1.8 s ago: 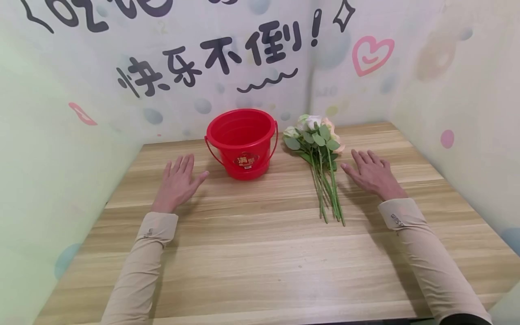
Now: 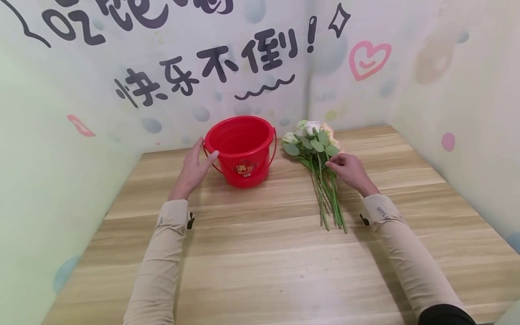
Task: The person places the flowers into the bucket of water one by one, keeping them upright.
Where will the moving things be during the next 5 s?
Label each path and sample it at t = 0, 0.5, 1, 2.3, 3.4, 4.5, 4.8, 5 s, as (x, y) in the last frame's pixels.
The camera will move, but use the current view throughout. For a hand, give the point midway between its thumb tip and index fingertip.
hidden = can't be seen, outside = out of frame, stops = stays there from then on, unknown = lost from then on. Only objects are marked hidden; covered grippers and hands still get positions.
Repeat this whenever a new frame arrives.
peach rose with leafy stem: (327, 160) (328, 159) (329, 159) (321, 143) (301, 125) (299, 116) (294, 119) (291, 121)
right hand: (326, 164) (326, 162) (327, 162) (320, 141) (302, 121) (303, 111) (297, 114) (295, 116)

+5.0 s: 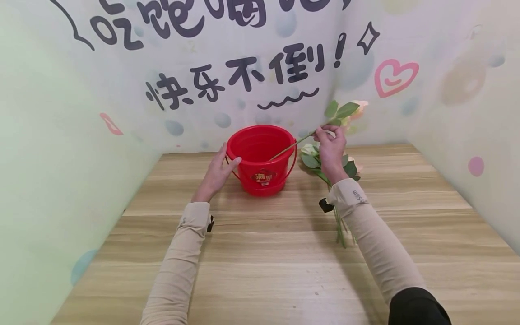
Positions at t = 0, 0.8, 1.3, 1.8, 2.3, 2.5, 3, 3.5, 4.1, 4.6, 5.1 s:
peach rose with leafy stem: (315, 132) (306, 136) (301, 137) (297, 139) (295, 141) (293, 141) stops
right hand: (319, 127) (307, 132) (301, 135) (297, 138) (294, 141) (293, 141) stops

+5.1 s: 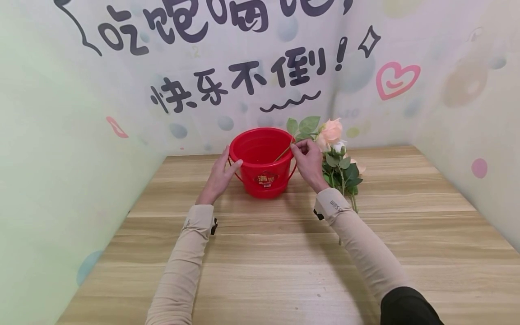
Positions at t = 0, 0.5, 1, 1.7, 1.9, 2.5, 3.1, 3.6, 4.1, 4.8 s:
right hand: (293, 146) (292, 146) (292, 147) (293, 146) (295, 145) (318, 143) (344, 149) (351, 163) (344, 172) (336, 176)

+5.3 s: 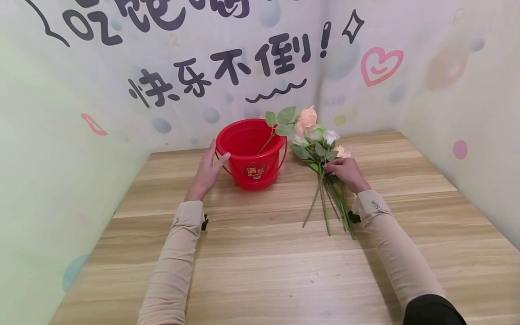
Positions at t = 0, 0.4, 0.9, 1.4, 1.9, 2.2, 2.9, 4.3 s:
white rose with leafy stem: (324, 169) (324, 169) (325, 168) (327, 162) (324, 148) (321, 142) (315, 128) (306, 128)
right hand: (323, 167) (324, 167) (324, 166) (327, 158) (324, 145) (320, 138) (321, 123) (309, 125)

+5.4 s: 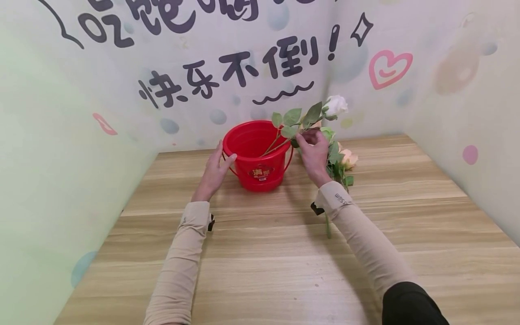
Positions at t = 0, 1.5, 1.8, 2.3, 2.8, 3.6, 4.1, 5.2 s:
white rose with leafy stem: (298, 135) (291, 136) (289, 137) (288, 139) (288, 139) (286, 139) (282, 141) (279, 141)
right hand: (298, 134) (292, 135) (291, 136) (289, 138) (289, 137) (288, 134) (283, 139) (318, 145)

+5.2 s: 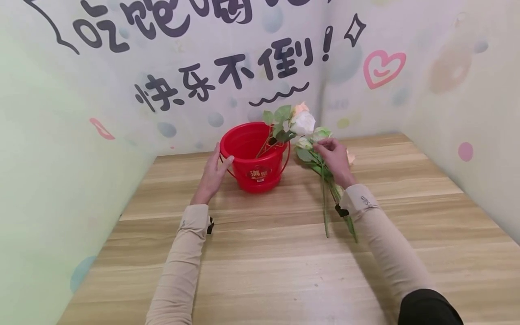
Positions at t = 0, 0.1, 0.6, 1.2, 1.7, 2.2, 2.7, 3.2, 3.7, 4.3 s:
peach rose with leafy stem: (343, 182) (343, 182) (343, 182) (343, 182) (343, 182) (343, 182) (345, 183) (347, 180) (348, 172) (355, 162)
right hand: (315, 145) (320, 146) (338, 157) (342, 168) (343, 172) (341, 177) (341, 177) (344, 172) (344, 164) (353, 149)

